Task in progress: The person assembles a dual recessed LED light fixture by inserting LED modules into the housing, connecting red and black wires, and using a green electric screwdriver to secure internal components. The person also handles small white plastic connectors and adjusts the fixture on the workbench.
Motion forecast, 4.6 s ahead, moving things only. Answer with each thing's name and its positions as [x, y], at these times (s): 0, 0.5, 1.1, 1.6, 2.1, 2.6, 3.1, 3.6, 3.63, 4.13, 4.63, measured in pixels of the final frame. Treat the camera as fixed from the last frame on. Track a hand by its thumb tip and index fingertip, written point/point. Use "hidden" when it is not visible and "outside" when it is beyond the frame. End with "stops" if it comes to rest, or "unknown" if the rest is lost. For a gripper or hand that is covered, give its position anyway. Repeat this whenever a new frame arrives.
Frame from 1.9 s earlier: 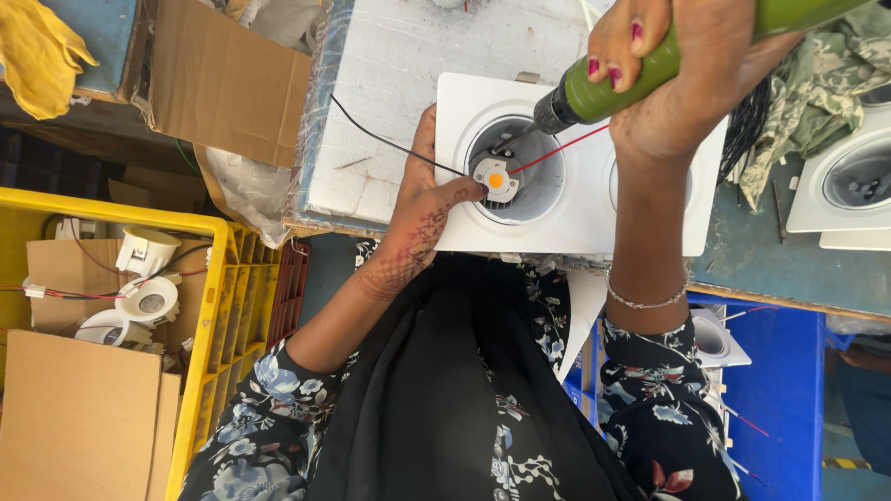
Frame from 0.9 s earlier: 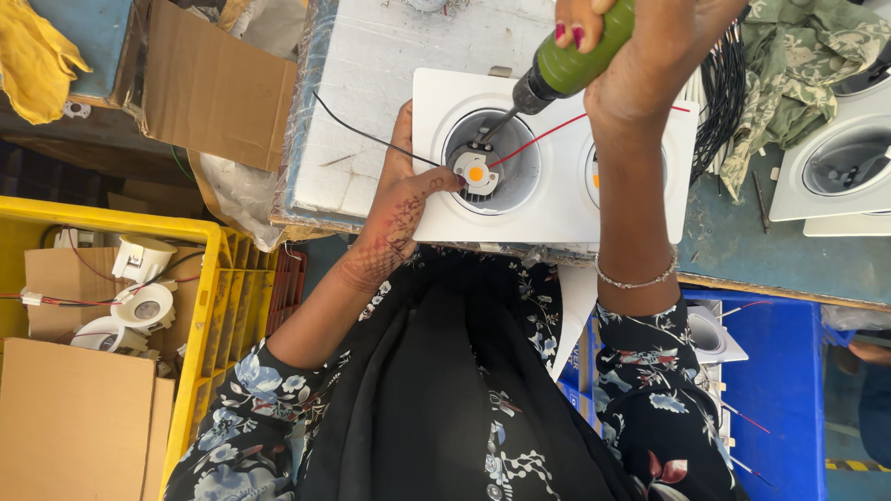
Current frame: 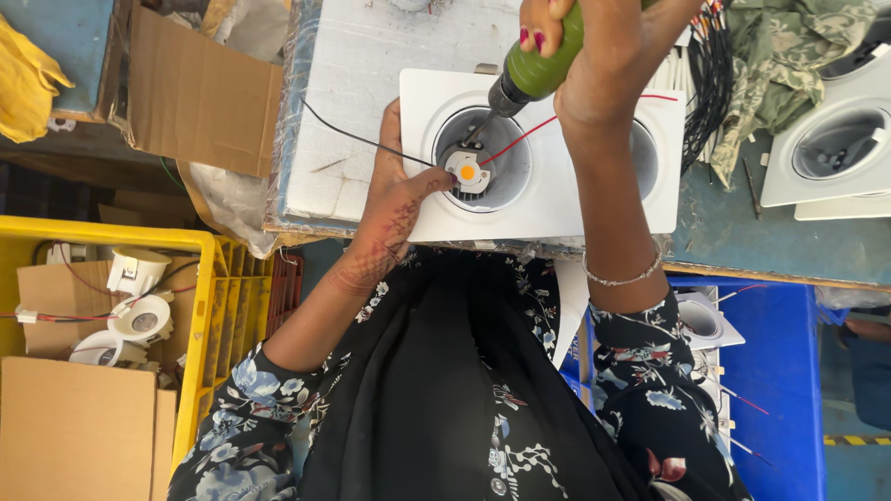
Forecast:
green electric screwdriver: [540, 63] [600, 60] [610, 69] [603, 73] [595, 78] [593, 88] [613, 66] [622, 72] [621, 73] [634, 75] [633, 77]
white dual light fixture housing: [540, 156] [561, 163] [566, 156] stops
LED module with red and black wires: [466, 171] [481, 172] [486, 173] [484, 169] [484, 168] [486, 169] [483, 164] [482, 166] [482, 167] [489, 170] [489, 169]
left hand: [454, 182]/[416, 88] [473, 136]/[474, 142] [485, 138]/[490, 147] [487, 134]/[495, 138] [489, 134]/[499, 137] [490, 135]/[502, 132] [483, 142]/[499, 133] [484, 134]/[477, 130] [487, 132]/[477, 129] [486, 146]/[493, 153] [496, 165]/[491, 153]
right hand: outside outside/[640, 6] outside/[645, 21] unknown

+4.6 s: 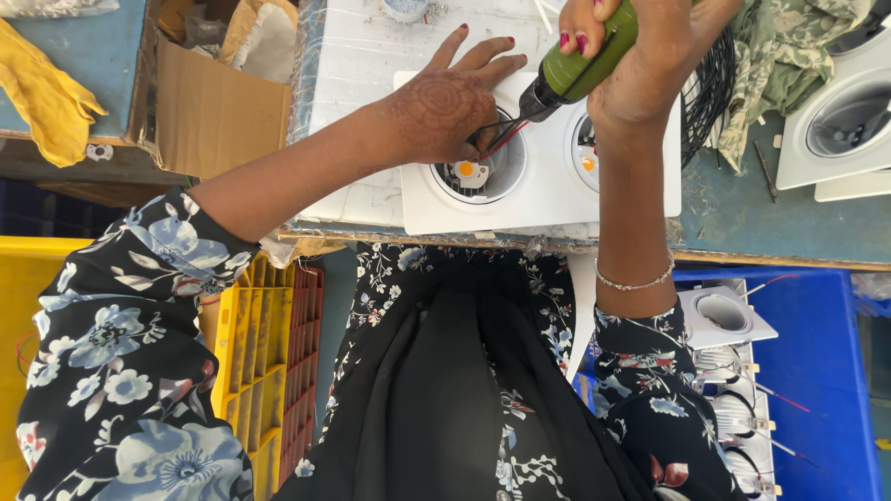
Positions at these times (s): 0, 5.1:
left hand: [473, 164]/[467, 153] [459, 141]/[442, 136]

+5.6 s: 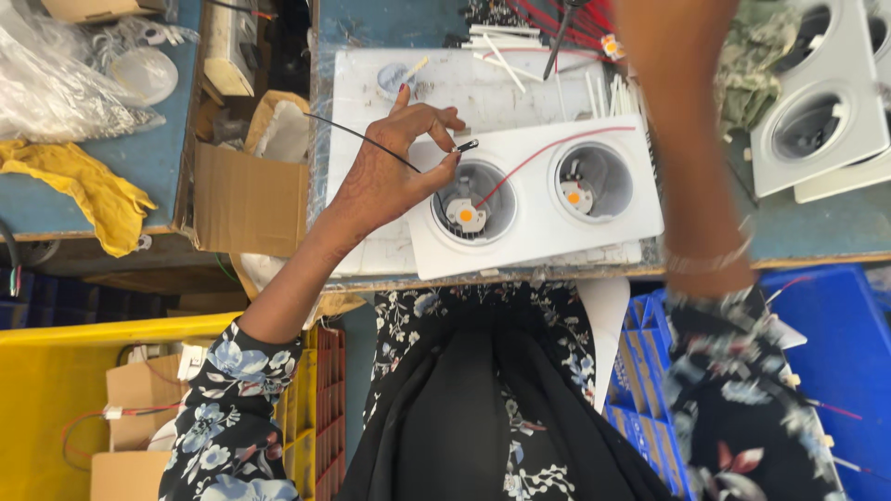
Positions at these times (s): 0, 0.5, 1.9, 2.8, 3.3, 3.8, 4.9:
white dual light fixture housing: [533, 196] [533, 196] [533, 196] [481, 196] [477, 195] [474, 190] [479, 188]
LED module with red and black wires: [466, 216] [466, 216] [466, 216] [466, 216] [466, 216] [466, 216] [450, 232]
small black metal clip: [468, 145] [485, 144] [480, 156] [315, 150] [339, 162] stops
left hand: [452, 159]/[441, 155] [472, 149]/[464, 138] [474, 158]/[465, 156] [305, 151]/[301, 150] [338, 162]/[332, 154] [416, 193]/[427, 182] [411, 190]/[420, 182]
right hand: [566, 31]/outside [506, 139]/[500, 133] [499, 164]/[495, 154] [565, 190]/[560, 184] [539, 171]/[547, 156] [495, 134]/[504, 100] [450, 216]/[465, 221]

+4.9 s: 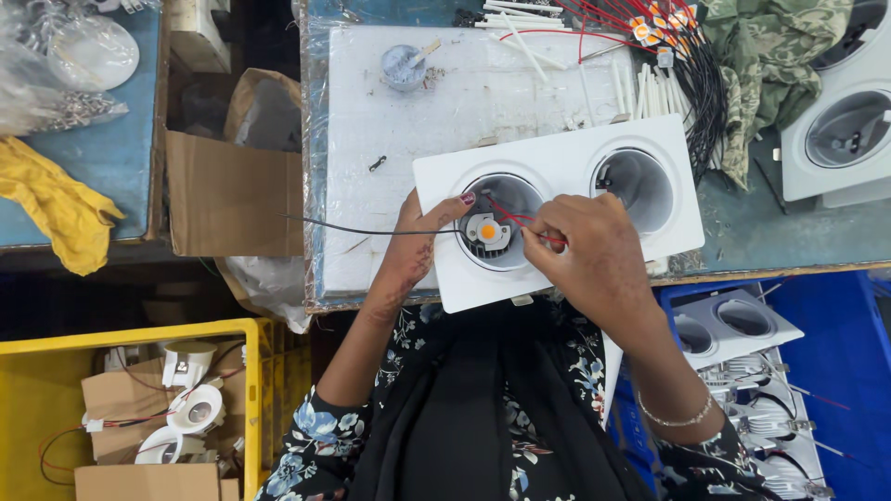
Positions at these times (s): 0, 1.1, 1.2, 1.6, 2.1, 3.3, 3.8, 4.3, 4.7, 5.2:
right hand: [526, 235]/[543, 240] [489, 213]/[495, 201] [492, 214]/[500, 206] [497, 209]/[492, 203] [494, 208]/[496, 204] [516, 207]/[510, 199] [520, 210]/[503, 198] stops

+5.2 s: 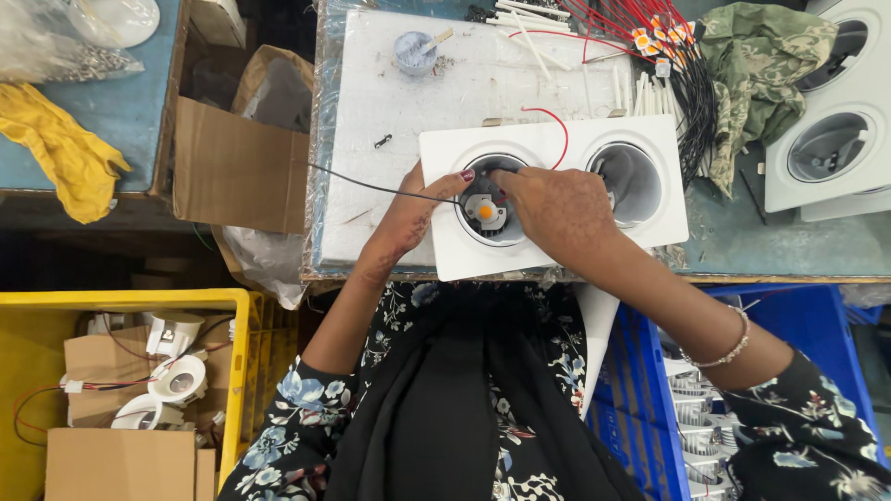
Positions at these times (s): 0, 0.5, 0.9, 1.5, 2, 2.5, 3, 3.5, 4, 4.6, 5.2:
white dual light fixture housing: [553, 195] [557, 195] [555, 197] [551, 194] [557, 195] [627, 193] stops
LED module with red and black wires: [484, 212] [488, 213] [486, 213] [484, 211] [487, 214] [532, 217] [499, 212] stops
small white plastic connector: hidden hidden hidden hidden hidden [458, 247] [591, 296] [626, 285] [658, 275] [651, 255] [648, 280]
thin dark metal tool: [752, 196] [752, 196] [752, 196] [752, 196] [752, 196] [752, 196] [752, 196] [752, 196] [756, 224] [626, 282] [614, 299]
left hand: [467, 176]/[466, 158] [469, 177]/[465, 162] [468, 176]/[464, 158] [466, 175]/[464, 153] [455, 184]/[443, 146] [459, 261]/[473, 239] [573, 295]/[584, 275] [485, 243]/[480, 199] [646, 278]/[653, 275] [634, 252]/[646, 252] [640, 274]/[654, 273]
right hand: [509, 195]/[497, 178] [520, 198]/[496, 189] [510, 194]/[497, 182] [504, 191]/[495, 179] [506, 192]/[508, 191] [535, 196]/[544, 192] [614, 306]/[617, 284] [778, 221]/[797, 208] [765, 243]/[763, 244] [652, 304]/[619, 320] [639, 312]/[608, 325]

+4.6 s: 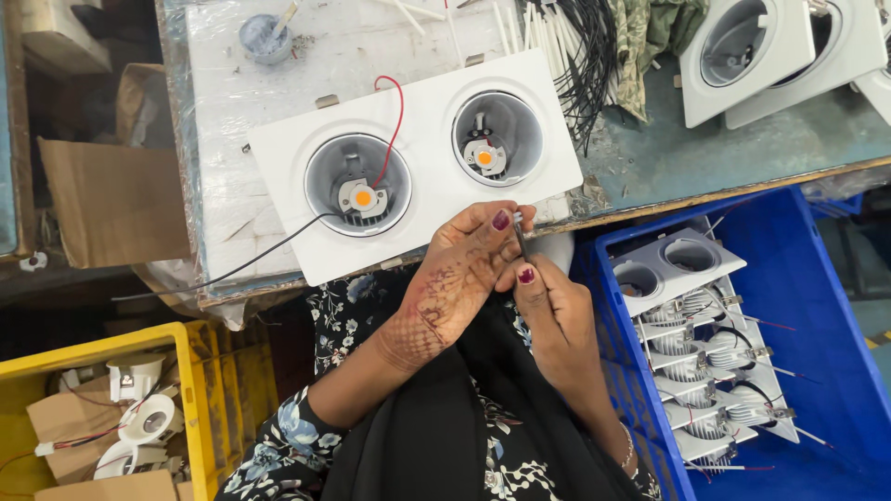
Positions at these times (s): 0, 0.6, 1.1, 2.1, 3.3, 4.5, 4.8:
small white plastic connector: [517, 217] [508, 246] [515, 274] [534, 350] hidden [505, 235] [494, 239]
thin dark metal tool: [522, 245] [514, 265] hidden hidden hidden hidden [547, 291]
left hand: [494, 218]/[514, 213] [494, 244]/[517, 237] [535, 302]/[549, 304] [528, 360]/[529, 386] [540, 333]/[556, 344] [502, 252]/[509, 227] [490, 249]/[493, 229]
right hand: [525, 269]/[504, 290] [513, 280]/[497, 297] [545, 320]/[516, 325] [544, 365]/[526, 398] [557, 333]/[523, 332] [515, 256]/[493, 279] [507, 255]/[495, 275]

